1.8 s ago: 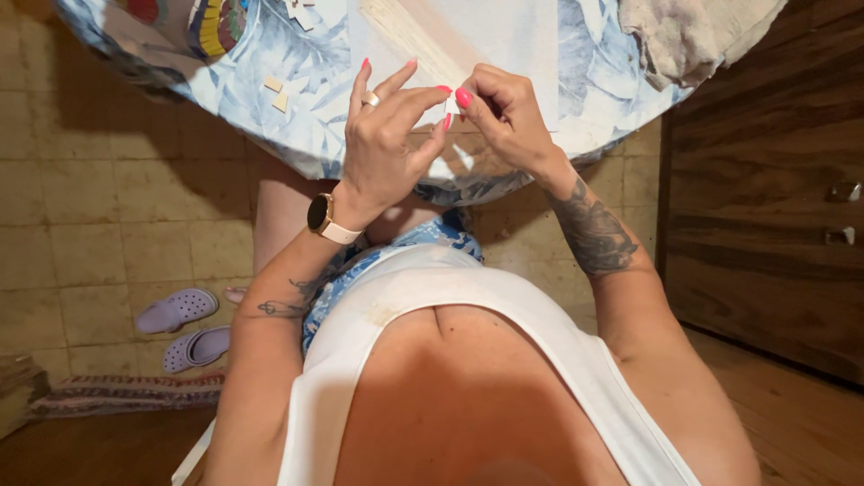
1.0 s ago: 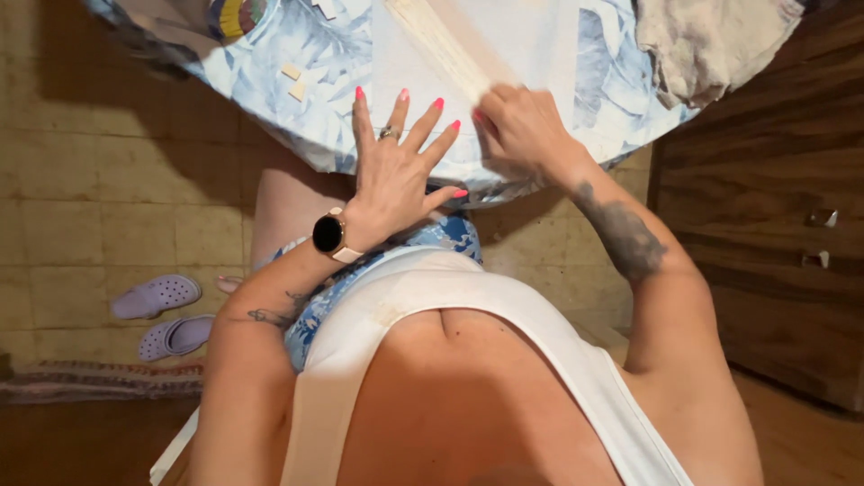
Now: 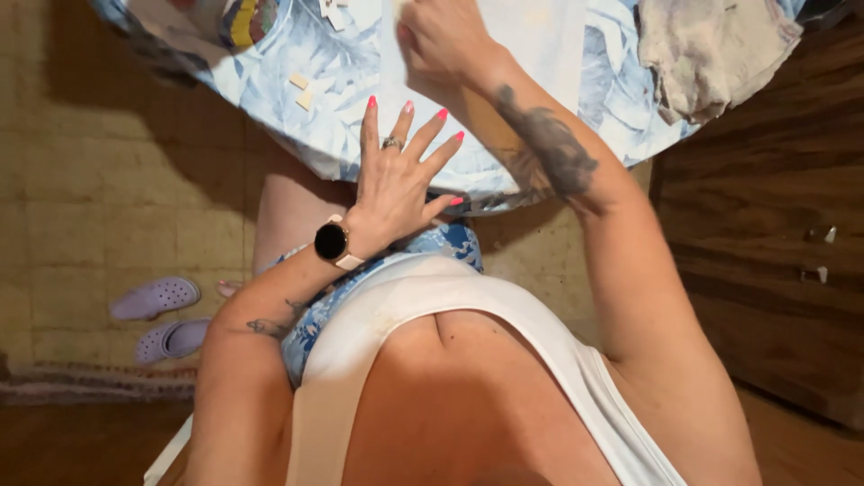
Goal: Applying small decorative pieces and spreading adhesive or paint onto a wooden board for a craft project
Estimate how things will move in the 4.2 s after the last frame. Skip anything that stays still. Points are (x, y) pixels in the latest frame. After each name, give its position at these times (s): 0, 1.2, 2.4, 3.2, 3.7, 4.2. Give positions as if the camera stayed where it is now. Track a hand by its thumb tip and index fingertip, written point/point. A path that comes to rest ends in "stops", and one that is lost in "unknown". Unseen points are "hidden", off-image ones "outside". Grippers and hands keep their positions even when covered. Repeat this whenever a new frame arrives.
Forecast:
left hand: (457, 200)/(461, 136) (474, 148)/(483, 113) (463, 201)/(470, 141) (464, 206)/(467, 140) stops
right hand: (414, 37)/(433, 43) (485, 121)/(483, 143) (421, 41)/(437, 43) (485, 121)/(499, 136) (431, 56)/(452, 67) (407, 28)/(420, 28)

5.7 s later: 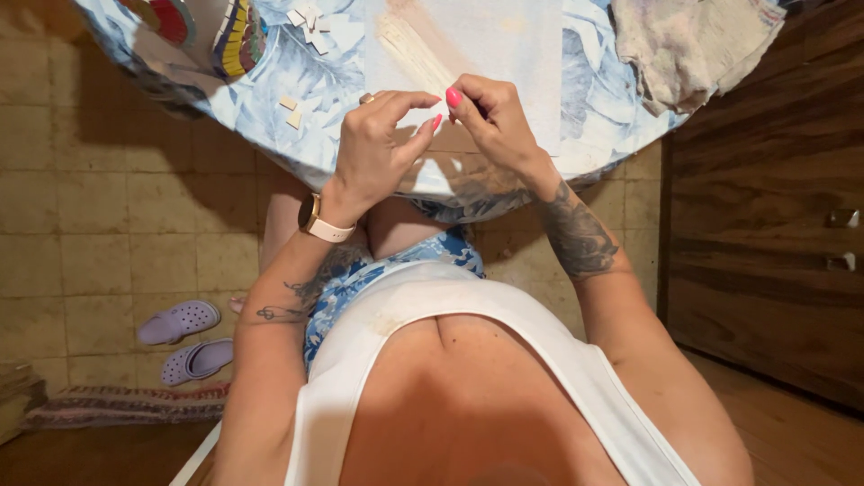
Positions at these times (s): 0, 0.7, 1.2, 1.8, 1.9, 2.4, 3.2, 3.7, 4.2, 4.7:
small white mosaic tile: (444, 107) hidden hidden hidden hidden (441, 136) (428, 127) (393, 124) (393, 128) hidden
left hand: (433, 117)/(438, 99) (458, 195)/(445, 135) (454, 212)/(444, 143) (455, 212)/(445, 144) (455, 212)/(444, 145) (427, 148)/(422, 107) (421, 139)/(427, 114) (398, 141)/(393, 109) (400, 144)/(390, 107) (250, 124)/(233, 94)
right hand: (446, 94)/(450, 121) (467, 121)/(478, 129) unknown

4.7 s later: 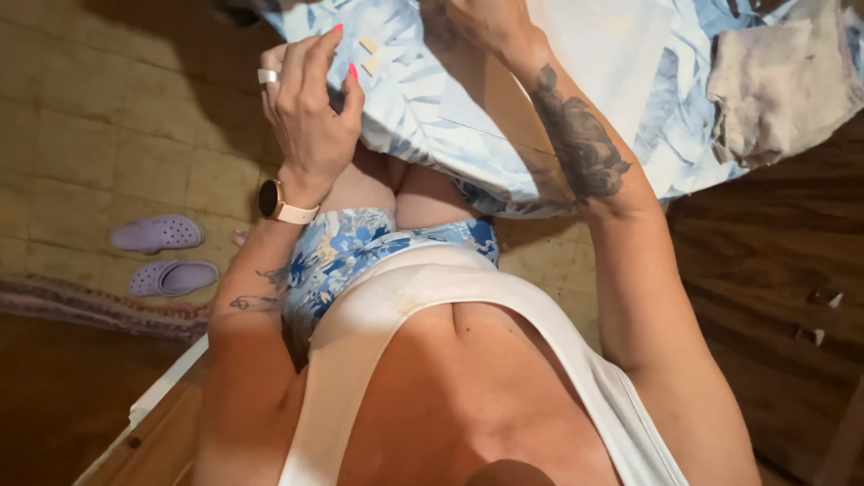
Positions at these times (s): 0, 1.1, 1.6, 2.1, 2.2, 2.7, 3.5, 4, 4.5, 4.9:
small white mosaic tile with beige back: (369, 45) (513, 48) (523, 71) hidden hidden hidden hidden (537, 136) (537, 135) hidden
left hand: (344, 70)/(340, 33) (522, 78)/(525, 31) (546, 88)/(548, 63) (524, 196)/(537, 129) (518, 199)/(532, 133) (509, 198)/(526, 129) (524, 201)/(531, 124) (542, 153)/(562, 115) (548, 154)/(560, 114) (512, 194)/(521, 133)
right hand: (425, 0)/(441, 29) (539, 45)/(532, 66) (559, 66)/(538, 87) (556, 137)/(574, 143) (552, 136)/(564, 139) (522, 82)/(538, 93) (563, 141)/(577, 154) (563, 128)/(542, 144) (561, 131)/(542, 151) (543, 124)/(554, 136)

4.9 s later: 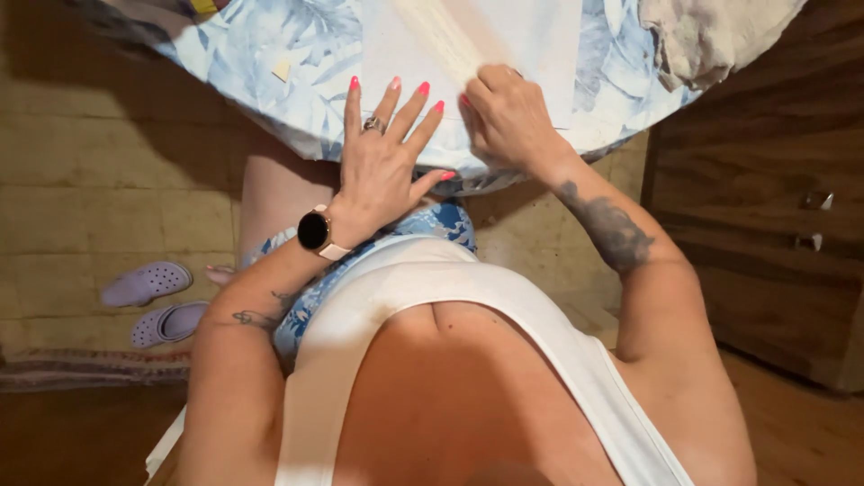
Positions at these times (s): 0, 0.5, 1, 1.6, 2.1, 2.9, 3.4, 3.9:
left hand: (450, 171)/(441, 107) (445, 180)/(435, 105) (446, 179)/(438, 105) (463, 127)/(462, 87) (452, 119)/(465, 94) (447, 182)/(442, 115) stops
right hand: (462, 92)/(477, 101) (451, 77)/(465, 90) unknown

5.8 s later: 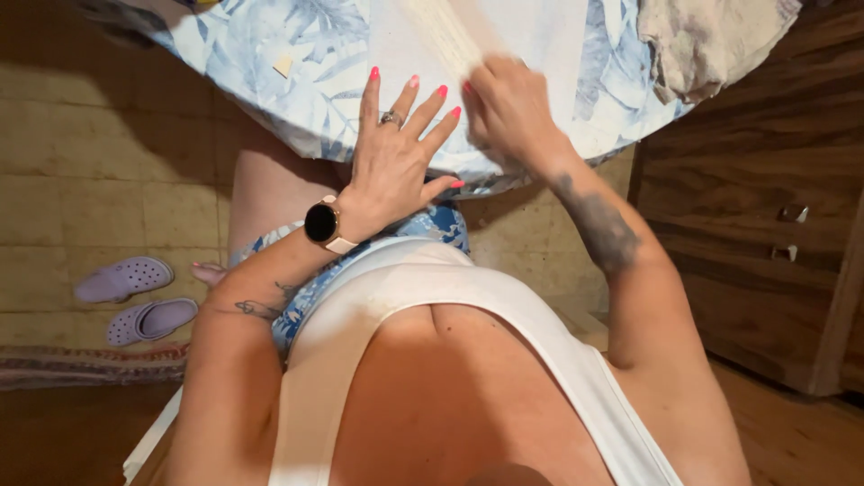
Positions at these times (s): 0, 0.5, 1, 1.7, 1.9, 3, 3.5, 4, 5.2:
small white mosaic tile with beige back: hidden hidden hidden (492, 123) (495, 110) hidden hidden hidden (453, 90)
left hand: (460, 181)/(457, 110) (457, 182)/(455, 109) (456, 180)/(455, 108) (491, 138)/(499, 100) (491, 130)/(501, 99) (469, 184)/(467, 118) (465, 186)/(465, 121) (465, 186)/(466, 123) (462, 103)/(467, 70)
right hand: (466, 78)/(482, 90) (474, 99)/(491, 110) (422, 19)/(441, 25) (508, 112)/(487, 131) (505, 113)/(479, 125) (494, 110)/(510, 119) (457, 59)/(471, 72) unknown

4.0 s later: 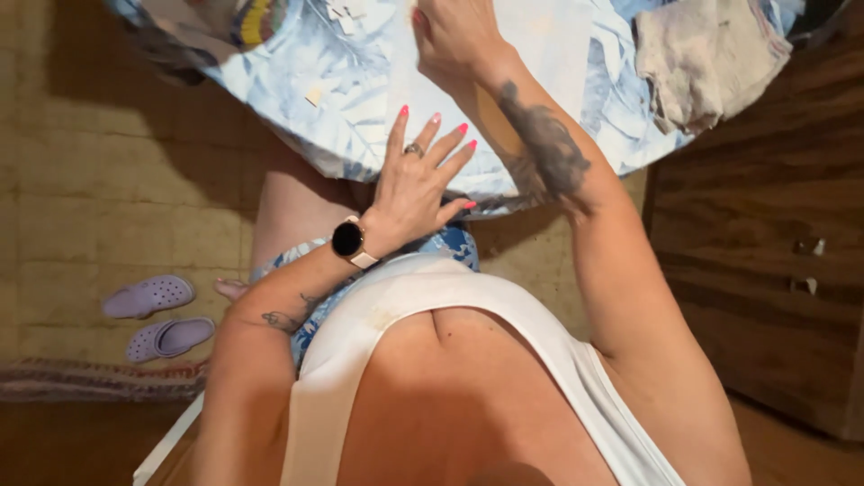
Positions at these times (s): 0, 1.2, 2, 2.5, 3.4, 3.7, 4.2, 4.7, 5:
small white mosaic tile with beige back: (313, 96) (313, 96) (313, 96) (333, 94) (378, 89) (434, 95) (443, 93) (451, 95) hidden
left hand: (471, 204)/(472, 146) (466, 126)/(470, 97) (453, 124)/(467, 103) (341, 115)/(334, 84) (369, 100)/(368, 95) (434, 109)/(437, 99) (443, 108)/(441, 92) (449, 110)/(450, 85) (472, 157)/(466, 111)

